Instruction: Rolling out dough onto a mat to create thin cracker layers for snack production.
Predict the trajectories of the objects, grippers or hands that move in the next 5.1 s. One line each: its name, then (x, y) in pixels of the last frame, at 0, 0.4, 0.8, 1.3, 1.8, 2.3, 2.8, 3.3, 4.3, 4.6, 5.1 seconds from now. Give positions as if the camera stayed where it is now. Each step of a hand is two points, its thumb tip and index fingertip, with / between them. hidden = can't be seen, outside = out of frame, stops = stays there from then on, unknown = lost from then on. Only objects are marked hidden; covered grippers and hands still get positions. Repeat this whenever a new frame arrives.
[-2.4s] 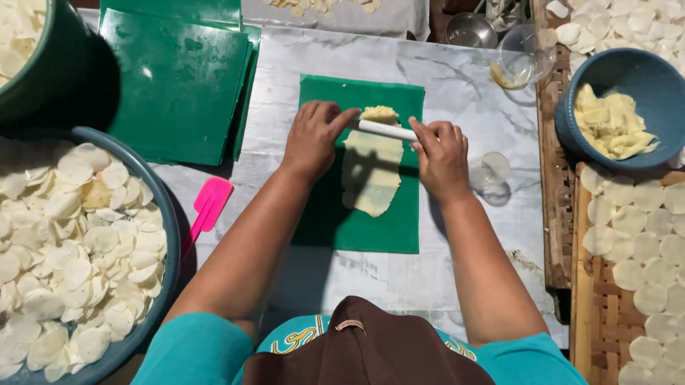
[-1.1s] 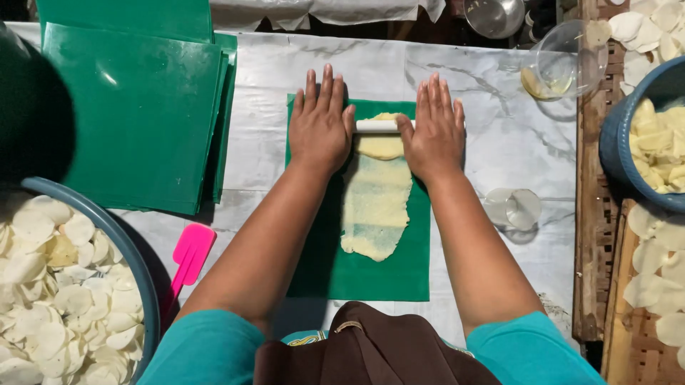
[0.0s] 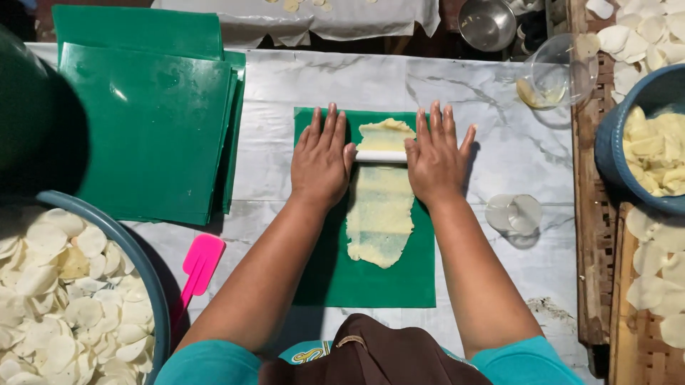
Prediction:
white rolling pin: (380, 156) (379, 166) (381, 131) (380, 150) (379, 116) (376, 155) (377, 168) (376, 195) (369, 219) (369, 210) (370, 237)
left hand: (353, 143)/(343, 113) (350, 163)/(341, 129) (347, 86)/(335, 51) (342, 131)/(332, 96) (341, 62)/(326, 27) (341, 149)/(326, 120) (348, 124)/(334, 88) (345, 186)/(327, 153) (340, 202)/(327, 169) (340, 187)/(327, 154) (338, 201)/(322, 166)
right hand: (407, 138)/(422, 111) (399, 174)/(425, 140) (400, 94)/(424, 60) (400, 148)/(431, 113) (404, 68)/(433, 36) (400, 164)/(432, 131) (402, 131)/(427, 103) (405, 179)/(424, 153) (395, 210)/(417, 179) (392, 199)/(411, 167) (396, 198)/(414, 168)

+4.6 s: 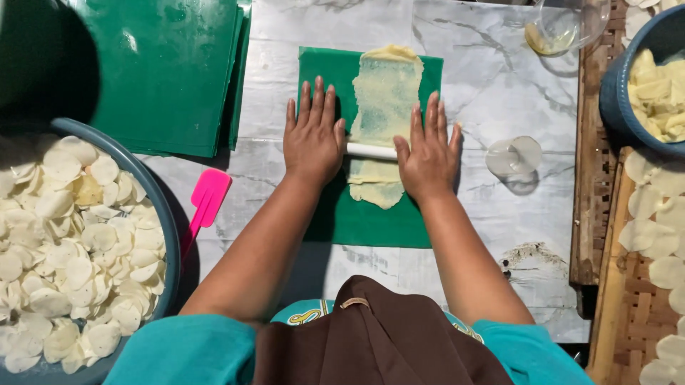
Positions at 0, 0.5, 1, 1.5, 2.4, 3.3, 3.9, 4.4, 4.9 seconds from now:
white rolling pin: (372, 152) (372, 178) (368, 216) (374, 216) (385, 125) (381, 69) (392, 121) (391, 132) (391, 132)
left hand: (345, 126)/(333, 94) (342, 139)/(328, 104) (331, 217)/(326, 186) (318, 212)/(332, 198) (363, 63)/(332, 35) outside (352, 125)/(337, 91) (340, 156)/(340, 129) (340, 156)/(339, 129)
right hand: (396, 141)/(416, 109) (400, 139)/(419, 111) (400, 224)/(420, 196) (420, 230)/(416, 211) (410, 77)/(433, 44) (407, 10)/outside (402, 146)/(432, 107) outside (628, 76)/(647, 54)

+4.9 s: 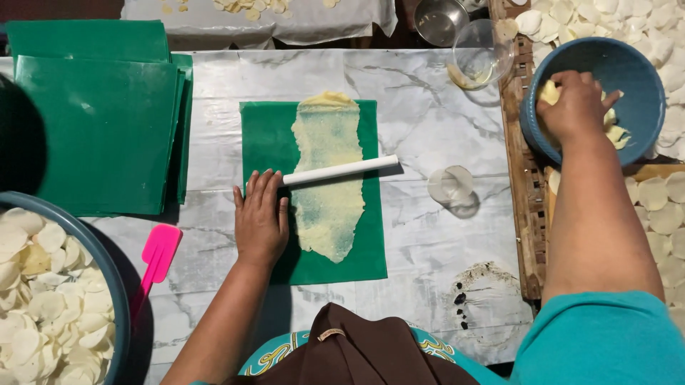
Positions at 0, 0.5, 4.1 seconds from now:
lump of yellow dough: hidden (592, 104) (637, 80)
right hand: (539, 102)/(552, 82) (585, 103)/(630, 62) (643, 88)/(643, 61)

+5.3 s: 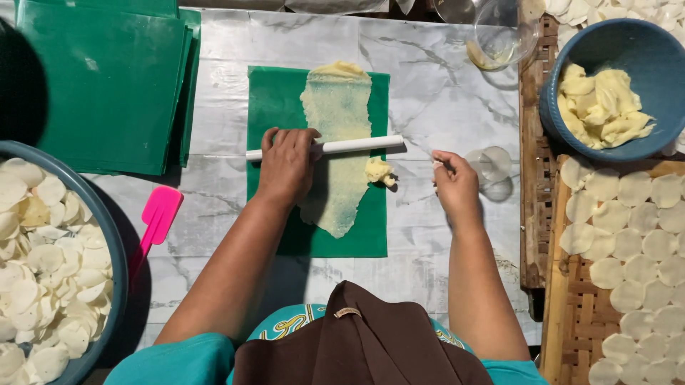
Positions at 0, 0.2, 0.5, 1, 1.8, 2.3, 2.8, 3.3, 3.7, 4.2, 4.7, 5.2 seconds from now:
white rolling pin: (325, 148) (331, 148) (328, 145) (370, 175) (367, 176) (370, 169) (372, 186) (369, 190) (367, 186) (370, 160) (373, 190) (371, 174)
left hand: (317, 157)/(316, 137) (300, 157)/(290, 128) (286, 157)/(285, 137) (334, 173)/(335, 160) (336, 168)/(327, 138) (339, 164)/(333, 134) (342, 172)/(329, 143) (336, 189)/(327, 157) (338, 188)/(325, 157) (344, 133)/(329, 102) (333, 188)/(332, 165) (341, 148)/(327, 120)
right hand: (438, 168)/(433, 154) (398, 161)/(395, 136) (386, 149)/(379, 142) (407, 170)/(407, 161) (392, 179)/(407, 149) (390, 174)/(402, 145) (406, 174)/(411, 149) (398, 192)/(412, 163) (396, 197)/(408, 167) (393, 140)/(406, 109) (419, 202)/(410, 179) (394, 158)/(412, 130)

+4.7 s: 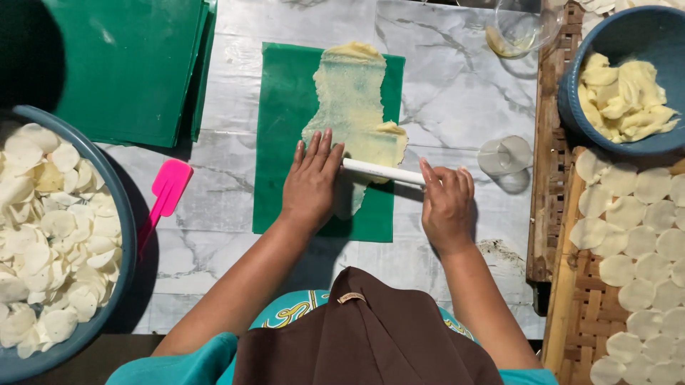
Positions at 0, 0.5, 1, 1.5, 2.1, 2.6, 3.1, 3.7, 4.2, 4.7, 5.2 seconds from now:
white rolling pin: (383, 172) (381, 156) (377, 172) (368, 202) (375, 166) (379, 117) (379, 106) (378, 112) (381, 85) (382, 74) (381, 59)
left hand: (343, 169)/(343, 145) (353, 128)/(340, 99) (345, 128)/(329, 93) (335, 193)/(327, 160) (346, 166)/(333, 132) (342, 56)/(320, 25) (350, 91)/(341, 61) (348, 95)/(335, 61) (343, 37)/(329, 4) (344, 52)/(329, 16) (342, 11)/outside
right hand: (429, 186)/(421, 162) (405, 141)/(426, 113) (411, 138)/(426, 109) (395, 212)/(407, 182) (401, 174)/(422, 141) (404, 59)/(430, 31) (406, 99)/(426, 74) (400, 112)/(420, 84) (401, 43)/(419, 16) (397, 31)/(407, 5) (369, 29)/(365, 17)

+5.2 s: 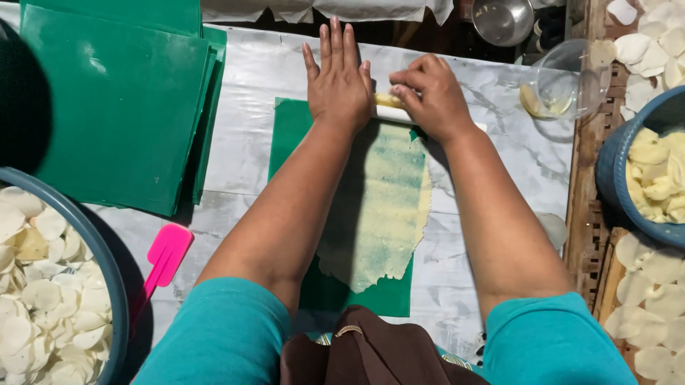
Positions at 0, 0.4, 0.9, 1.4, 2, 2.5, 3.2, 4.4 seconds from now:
white rolling pin: (405, 117) (404, 119) (403, 114) (406, 111) (411, 167) (403, 128) (395, 140) (387, 106)
scrap of yellow dough: (389, 101) (380, 101) (446, 83) (414, 145) (414, 145) (412, 120) (405, 123) hidden
left hand: (365, 65)/(347, 26) (364, 74)/(346, 33) (364, 65)/(343, 30) (363, 61)/(345, 26) (376, 130)/(367, 91) (372, 54)/(352, 13) (358, 111)/(346, 72) (350, 37)/(319, 9)
right hand: (395, 88)/(391, 75) (381, 104)/(379, 100) (464, 69)/(453, 65) (461, 121)/(446, 108) (456, 182)/(443, 144) (431, 85)/(453, 51) (418, 120)/(441, 85) (415, 117)/(419, 104)

